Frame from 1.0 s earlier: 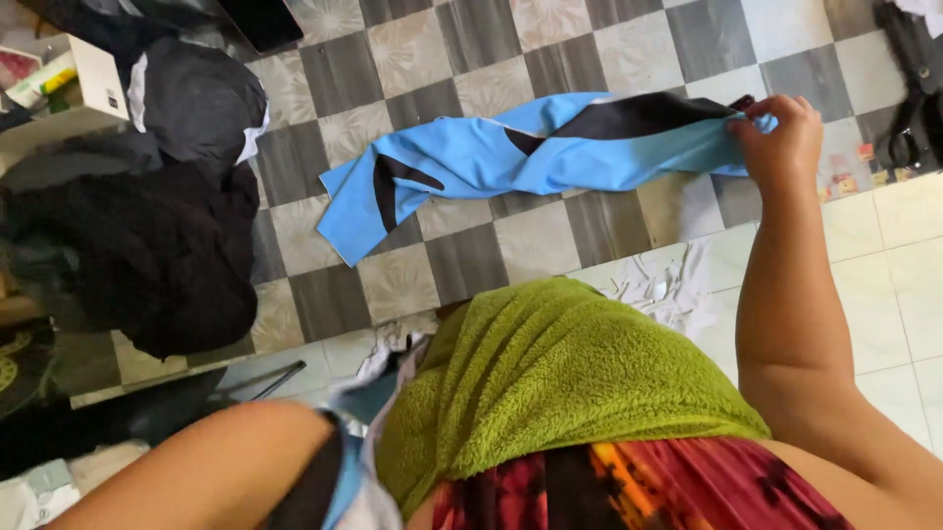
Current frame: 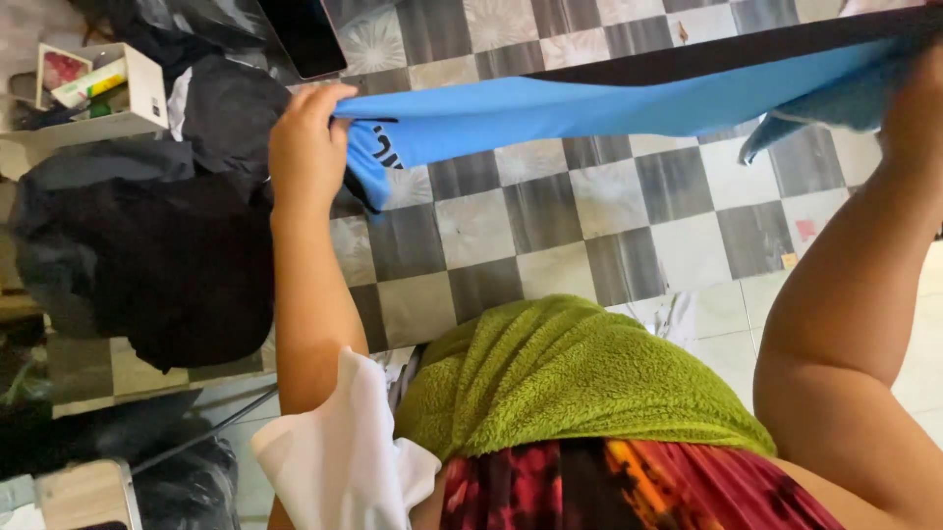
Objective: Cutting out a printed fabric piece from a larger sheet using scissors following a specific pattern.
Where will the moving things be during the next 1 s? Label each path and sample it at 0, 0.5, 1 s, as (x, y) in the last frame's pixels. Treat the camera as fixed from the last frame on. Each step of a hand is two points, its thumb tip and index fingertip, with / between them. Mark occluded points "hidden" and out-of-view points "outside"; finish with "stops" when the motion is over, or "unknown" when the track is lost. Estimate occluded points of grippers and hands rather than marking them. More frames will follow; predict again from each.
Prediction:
blue and black printed jersey fabric: (619, 100) (497, 149) (499, 184)
left hand: (339, 119)/(350, 90) (310, 250)/(315, 232) (393, 241)/(396, 225)
right hand: (905, 95)/(900, 77) (758, 169)/(732, 150) (612, 185)/(601, 165)

